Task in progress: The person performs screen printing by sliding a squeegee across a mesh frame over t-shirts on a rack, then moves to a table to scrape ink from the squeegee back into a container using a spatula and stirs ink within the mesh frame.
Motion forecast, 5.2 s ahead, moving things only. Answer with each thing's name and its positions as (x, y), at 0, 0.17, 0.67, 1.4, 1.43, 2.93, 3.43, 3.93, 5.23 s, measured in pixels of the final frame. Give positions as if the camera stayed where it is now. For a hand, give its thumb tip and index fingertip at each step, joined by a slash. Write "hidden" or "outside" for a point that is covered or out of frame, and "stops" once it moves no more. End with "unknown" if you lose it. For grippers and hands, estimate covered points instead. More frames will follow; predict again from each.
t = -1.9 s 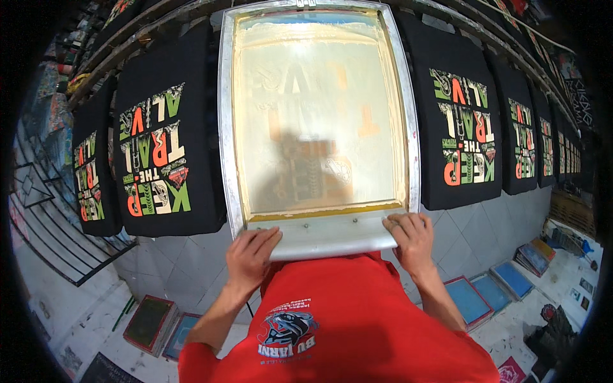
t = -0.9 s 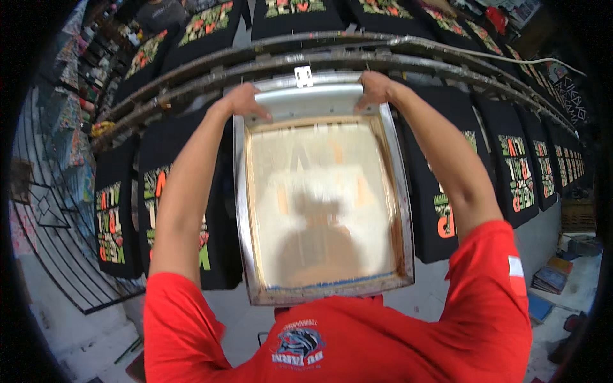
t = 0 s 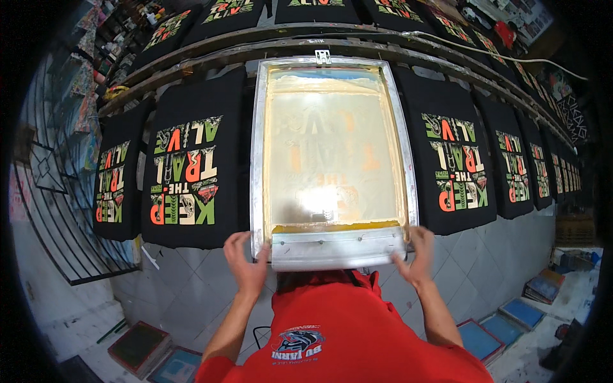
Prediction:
aluminum screen printing frame: (331, 158) (333, 157) (331, 155) (204, 172) (201, 171) (209, 164) (200, 165) stops
metal squeegee with yellow blade: (335, 247) (335, 247) (335, 247) (335, 247) (335, 247) (177, 245) (170, 228) (177, 202) (182, 241)
left hand: (271, 249)/(255, 237) (254, 241)/(255, 244) (254, 199)/(257, 208) (141, 221)/(145, 218) (139, 219)/(142, 217) (134, 208)/(133, 200) (154, 231)/(151, 217) (152, 200)/(150, 194) (157, 249)/(153, 237)
right hand: (398, 251)/(408, 228) (417, 224)/(422, 223) (422, 178)/(412, 184) (259, 200)/(267, 201) (255, 199)/(263, 201) (207, 257)/(211, 255) (216, 227)/(216, 221) (225, 202)/(222, 196) (223, 249)/(218, 241)

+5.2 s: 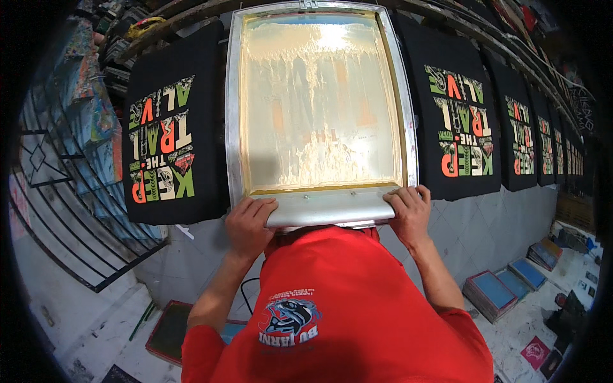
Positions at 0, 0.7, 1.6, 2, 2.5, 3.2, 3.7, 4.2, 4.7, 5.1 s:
aluminum screen printing frame: (321, 110) (321, 110) (321, 110) (321, 110) (321, 110) (321, 110) (322, 113) (288, 119) (186, 139) (191, 130)
metal squeegee with yellow blade: (329, 207) (320, 89) (331, 229) (326, 155) (317, 29) (328, 217) (156, 231) stops
left hand: (284, 224)/(273, 209) (269, 96)/(271, 81) (284, 242)/(283, 227) (268, 159)/(277, 144) (263, 43)/(254, 32) (281, 236)/(265, 214) (226, 190)/(236, 199) (197, 200)/(206, 202) (126, 205)/(136, 207) (128, 190)/(135, 191)
right hand: (392, 209)/(388, 200) (373, 101)/(373, 86) (390, 229)/(387, 219) (382, 164)/(382, 141) (377, 43)/(379, 30) (384, 237)/(387, 212) (425, 171)/(421, 171) (399, 157)/(392, 162) (242, 166)/(253, 165) (233, 161)/(247, 161)

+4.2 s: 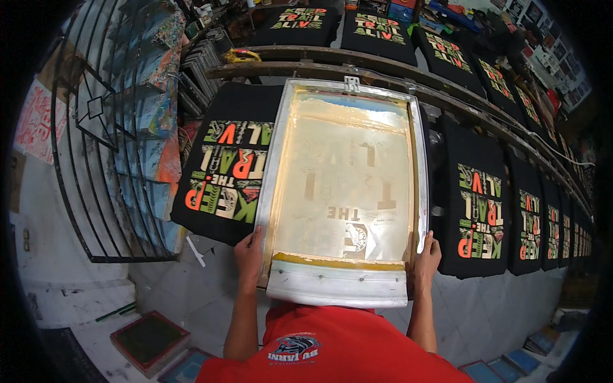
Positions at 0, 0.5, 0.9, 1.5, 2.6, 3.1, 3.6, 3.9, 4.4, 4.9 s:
aluminum screen printing frame: (345, 187) (250, 173) (256, 167) (256, 169) (248, 167) stops
metal squeegee with yellow blade: (338, 282) (338, 282) (338, 282) (338, 282) (215, 229) (253, 112) (242, 135) (213, 240) (214, 243) (252, 123)
left hand: (257, 227)/(259, 233) (172, 204)/(178, 211) (177, 192)/(182, 196) (179, 192)/(184, 195) (181, 221)/(187, 211) (220, 112)/(225, 105) (211, 140)/(211, 129) (179, 232)/(182, 218) (178, 237)/(185, 228) (224, 124)/(226, 114)
right hand: (429, 233)/(421, 238) (306, 212)/(312, 215) (300, 205)/(307, 210) (251, 228)/(270, 211) (250, 239)/(253, 235) (291, 119)/(294, 114) (281, 147)/(290, 138) (252, 249)/(250, 243) (254, 255)/(251, 248) (297, 131)/(300, 121)

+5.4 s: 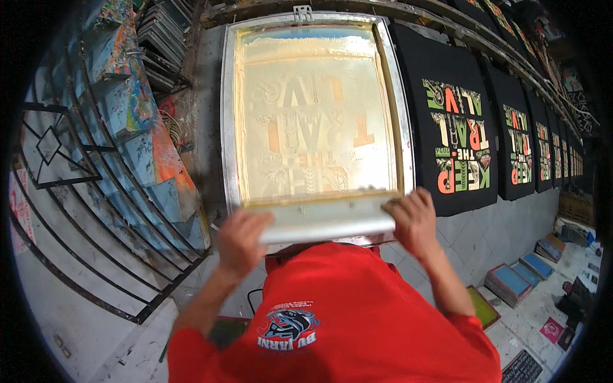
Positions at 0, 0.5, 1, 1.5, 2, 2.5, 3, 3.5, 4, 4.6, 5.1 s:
aluminum screen printing frame: (314, 126) (314, 126) (314, 126) (314, 126) (316, 128) (314, 119) (207, 153) (150, 133) (147, 48) outside outside
metal squeegee with yellow blade: (324, 218) (326, 225) (313, 40) (325, 230) (322, 241) stops
left hand: (261, 231)/(267, 216) (274, 244)/(279, 229) (262, 63)/(260, 47) (268, 242)/(271, 228) (237, 224)/(230, 222) (227, 191)/(234, 206) (147, 249)/(162, 251) (94, 221)/(106, 216) (71, 115)/(83, 114) (107, 25)/(114, 29) outside
right hand: (396, 210)/(389, 203) (382, 227)/(379, 216) (369, 59)/(367, 46) (388, 228)/(376, 219) (399, 215)/(412, 197) (421, 164)/(411, 165) (309, 183)/(317, 183) (202, 153)/(219, 142) (182, 53)/(193, 51) outside/(215, 4) outside

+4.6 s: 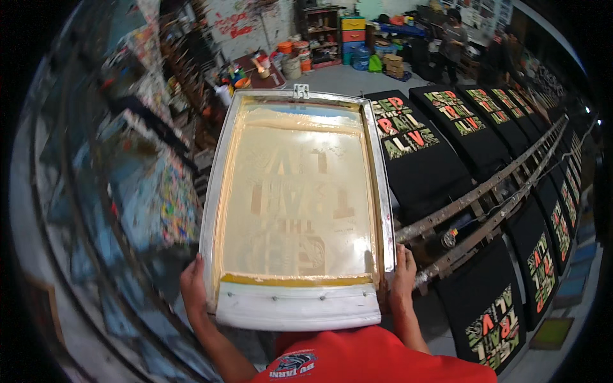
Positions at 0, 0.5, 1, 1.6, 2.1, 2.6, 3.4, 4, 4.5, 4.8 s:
aluminum screen printing frame: (299, 201) (305, 122) (315, 71) (320, 46) (310, 34) (279, 31) (244, 34) (234, 37) (228, 36) (228, 36)
left hand: (197, 256)/(209, 259) (227, 150)/(235, 160) (265, 90)/(269, 99) (289, 57)/(290, 65) (290, 45)/(292, 52) (270, 44)/(273, 48) (250, 36)/(251, 42) (240, 38)/(242, 43) (233, 38)/(235, 44) (231, 40)/(234, 46)
right hand: (401, 249)/(393, 248) (388, 164)/(383, 168) (382, 96)/(381, 105) (367, 58)/(369, 68) (348, 36)/(352, 43) (305, 25)/(306, 30) (255, 27)/(257, 31) (243, 30)/(245, 34) (237, 31)/(238, 34) (236, 29)/(236, 33)

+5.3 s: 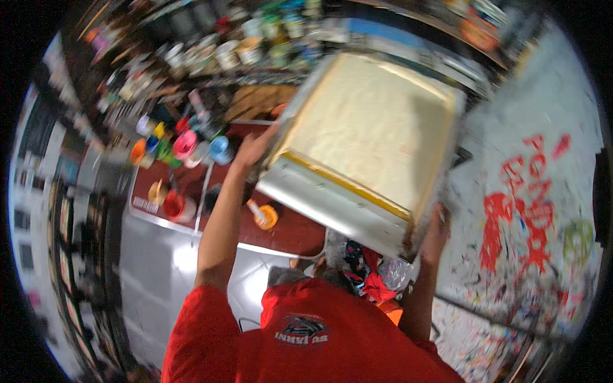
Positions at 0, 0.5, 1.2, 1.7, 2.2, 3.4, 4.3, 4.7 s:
cup of cream ink: (158, 194) (158, 194) (155, 195) (136, 192) (199, 182) (226, 169) (247, 233) (285, 253)
yellow-orange spatula: (159, 186) (159, 186) (157, 192) (142, 187) (224, 189) (271, 190) (320, 207) (387, 204)
left hand: (273, 124)/(267, 142) (181, 253)/(187, 258) (174, 198)/(148, 204) (155, 201)/(130, 191) (221, 197)/(195, 174) (254, 191)/(222, 160) (269, 254)/(243, 228) (298, 264)/(275, 248)
right hand: (434, 207)/(436, 203) (345, 283)/(356, 284) (164, 193)/(166, 185) (154, 187)/(156, 181) (260, 224)/(256, 198) (311, 210)/(317, 231) (362, 238)/(348, 259) (397, 245)/(380, 250)

